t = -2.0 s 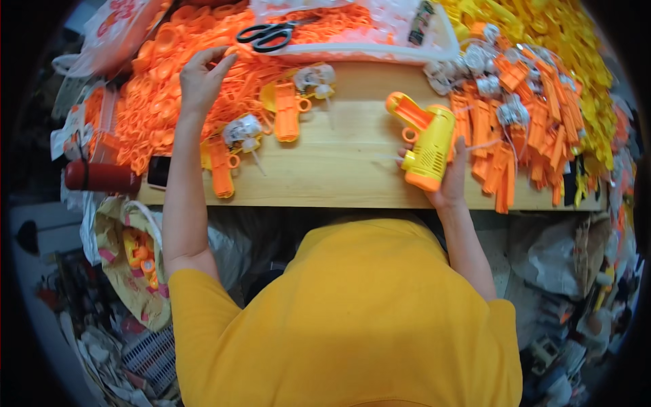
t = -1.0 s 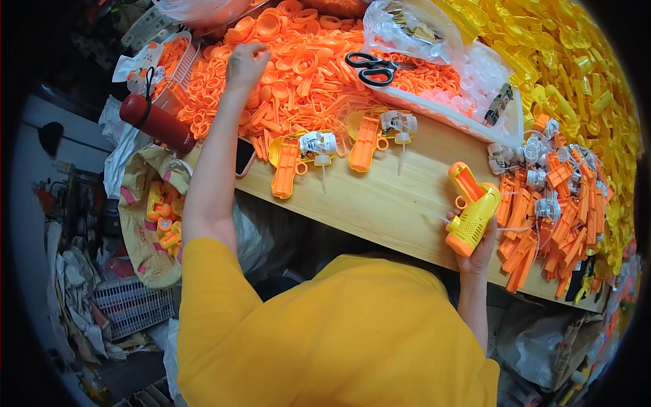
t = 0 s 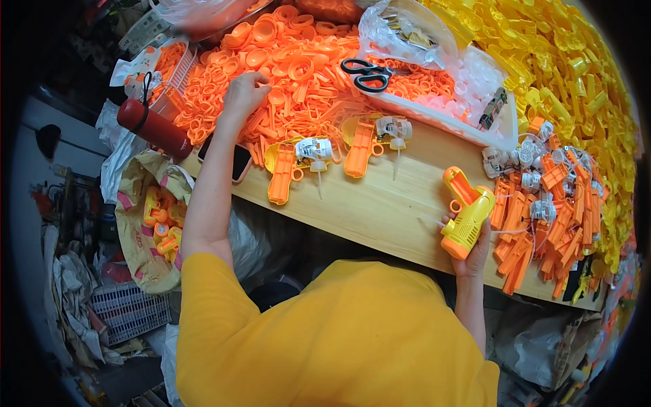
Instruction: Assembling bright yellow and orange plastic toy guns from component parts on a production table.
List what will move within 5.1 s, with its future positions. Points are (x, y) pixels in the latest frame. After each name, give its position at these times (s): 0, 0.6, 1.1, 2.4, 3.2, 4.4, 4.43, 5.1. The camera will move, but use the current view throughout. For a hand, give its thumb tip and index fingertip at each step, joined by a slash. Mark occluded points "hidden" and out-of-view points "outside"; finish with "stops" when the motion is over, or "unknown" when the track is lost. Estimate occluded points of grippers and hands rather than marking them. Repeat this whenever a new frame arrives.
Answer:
yellow and orange toy gun: (468, 216) (462, 216) (584, 269) (465, 211) (460, 206) (464, 202) (465, 202) (433, 223)
left hand: (265, 86)/(262, 82) (263, 78)/(261, 72) (255, 72)/(258, 65) (374, 134)/(383, 126) (430, 204)/(437, 192) (451, 243)/(440, 198) (451, 243)/(440, 199) (414, 227)/(425, 187)
right hand: (491, 219)/(463, 205) (482, 219)/(456, 206) (590, 300)/(592, 257) (487, 213)/(461, 197) (471, 208)/(451, 191) (472, 202)/(452, 191) (471, 202)/(451, 191) (434, 223)/(434, 200)

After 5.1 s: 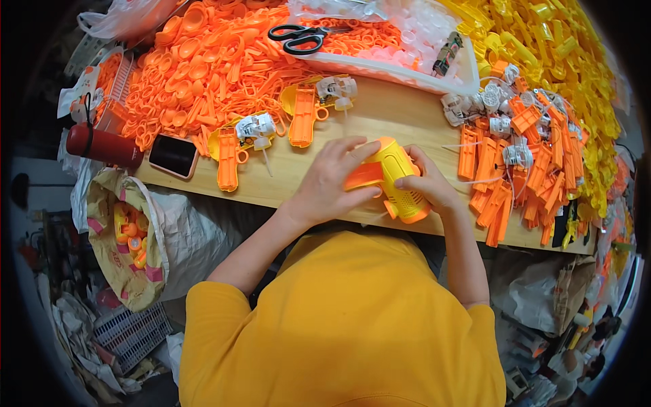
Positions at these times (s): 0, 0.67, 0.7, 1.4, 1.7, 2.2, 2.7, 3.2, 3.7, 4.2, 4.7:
yellow and orange toy gun: (394, 180) (423, 124) (425, 122) (432, 115) stops
toy gun body with white motor: (314, 105) (329, 98) (333, 95) (349, 141) (363, 158) (348, 187) stops
yellow gun shell half: hidden hidden hidden hidden (467, 13) (490, 1) (399, 111) (369, 155) (373, 161) stops
left hand: (373, 188)/(377, 143) (325, 118)/(323, 79) (325, 118)/(323, 79) (341, 169)/(349, 126) (354, 188)/(364, 146) (365, 173)/(374, 124) (381, 130)/(399, 87) (357, 171)/(362, 131) (361, 178)/(369, 141) stops
right hand: (396, 180)/(393, 155) (427, 143)/(435, 110) (429, 138)/(435, 104) (471, 52)/(475, 46) (469, 20)/(476, 19) (515, 22)/(510, 18) (438, 95)/(423, 89) (426, 159)/(421, 154) (416, 174)/(408, 164) stops

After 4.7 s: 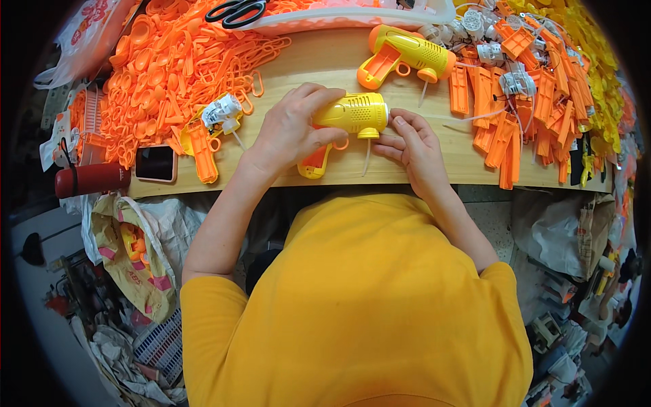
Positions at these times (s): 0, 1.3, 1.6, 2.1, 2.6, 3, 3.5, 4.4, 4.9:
toy gun body with white motor: (328, 149) (375, 135) (386, 127) (391, 126) (391, 123) (396, 125) (411, 95) (353, 126) (395, 109)
yellow gun shell half: (352, 114) (373, 115) (384, 112) (395, 114) (399, 112) (403, 114) (429, 78) (372, 121) (415, 118)
left hand: (342, 135)/(340, 95) (360, 145)/(361, 97) (369, 139)/(365, 98) (376, 136)/(381, 107) (329, 61)/(368, 79) (331, 60)/(372, 82) (353, 103)/(358, 58) (257, 44)/(301, 77) (322, 64)/(341, 78)
right hand: (400, 118)/(391, 113) (400, 137)/(404, 87) (364, 134)/(409, 86) (386, 131)/(417, 86) (405, 141)/(438, 94) (403, 146)/(442, 99) (462, 94)/(451, 76) (395, 115)/(348, 142) (389, 131)/(402, 85)

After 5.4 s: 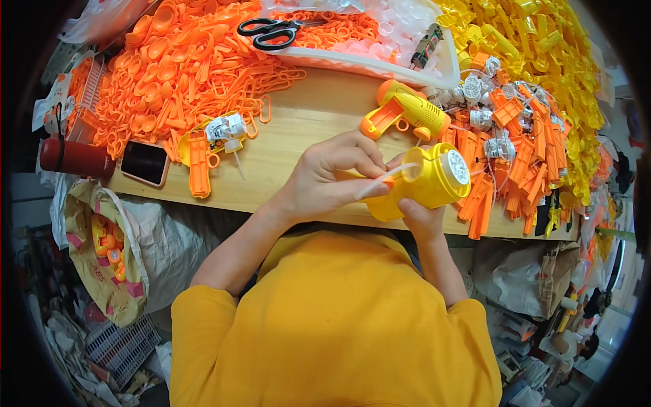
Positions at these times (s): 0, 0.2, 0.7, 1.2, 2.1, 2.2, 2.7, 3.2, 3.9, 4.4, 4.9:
toy gun body with white motor: (415, 183) (401, 179) (404, 185) (399, 170) (371, 167) (378, 170) (390, 178) (393, 192) (354, 195) (347, 215) (345, 233)
yellow gun shell half: (427, 183) (418, 186) (404, 192) (411, 177) (382, 166) (390, 169) (404, 170) (404, 179) (363, 179) (351, 199) (351, 224)
orange nozzle ring: hidden hidden hidden hidden (207, 37) (197, 32) (309, 142) (321, 138) (345, 154) (333, 187) (334, 226)
left hand: (379, 190)/(384, 176) (356, 165)/(352, 125) (386, 191)/(399, 155) (355, 187)/(361, 157) (212, 43)/(205, 41) (199, 36)/(198, 37) (306, 125)/(309, 125) (325, 150)/(332, 119) (349, 170)/(361, 131) (354, 165)/(364, 158) (350, 204)/(378, 185)
right hand: (395, 197)/(412, 153) (384, 195)/(403, 156) (372, 202)/(390, 161) (402, 183)/(415, 140) (362, 181)/(378, 145) (370, 183)/(386, 148) (385, 183)/(397, 151) (383, 191)/(396, 150) (346, 203)/(350, 158) (338, 224)/(338, 181) (336, 248)/(334, 208)

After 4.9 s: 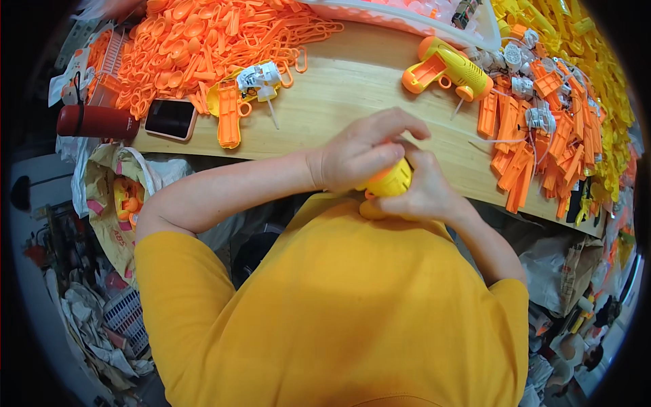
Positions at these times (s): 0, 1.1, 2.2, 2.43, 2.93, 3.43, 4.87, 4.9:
toy gun body with white motor: (384, 188) (389, 122) (386, 110) (384, 112) (378, 115) (374, 126) (375, 132) (351, 105)
yellow gun shell half: (392, 179) (410, 123) (404, 113) (402, 116) (394, 119) (385, 128) (386, 133) (388, 133)
orange dome cap: hidden hidden hidden (186, 13) (208, 3) hidden (369, 111) (372, 110)
left hand: (394, 155)/(422, 137) (336, 42)/(341, 44) outside (193, 12)/(190, 7) outside (422, 63)/(398, 78) (376, 40)/(371, 39) (354, 23)/(352, 19)
right hand: (375, 204)/(374, 162) (383, 160)/(400, 94) (376, 137)/(398, 86) (374, 139)/(399, 88) (363, 141)/(389, 88) (352, 128)/(374, 92) stops

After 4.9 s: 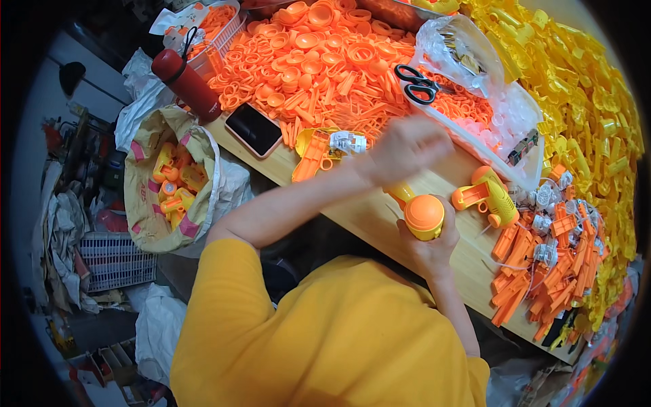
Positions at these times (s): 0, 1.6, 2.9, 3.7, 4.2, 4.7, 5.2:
toy gun body with white motor: (410, 202) (424, 224) (439, 235) (432, 229) (406, 246) (417, 245) (433, 220)
yellow gun shell half: (427, 234) (429, 236) (442, 245) (440, 236) (416, 248) (423, 246) (442, 226)
orange nozzle ring: hidden (413, 264) (420, 272) (434, 274) (428, 282) (430, 277) (434, 268)
orange dome cap: (423, 213) (451, 200) (465, 216) (446, 193) (446, 190) (447, 187) (447, 184)
small orange plastic piece: hidden hidden (375, 96) (433, 143) (440, 236) hidden hidden
left hand: (441, 142)/(441, 137) (422, 154)/(410, 167) (376, 100)/(371, 95) (431, 146)/(435, 146) (437, 240)/(436, 236) (445, 212)/(450, 209) (387, 112)/(388, 102)
right hand: (403, 221)/(432, 197) (432, 213)/(438, 198) (461, 221)/(444, 213) (471, 224)/(433, 210) (455, 214)/(405, 218) (442, 220)/(423, 208) (469, 221)/(437, 204)

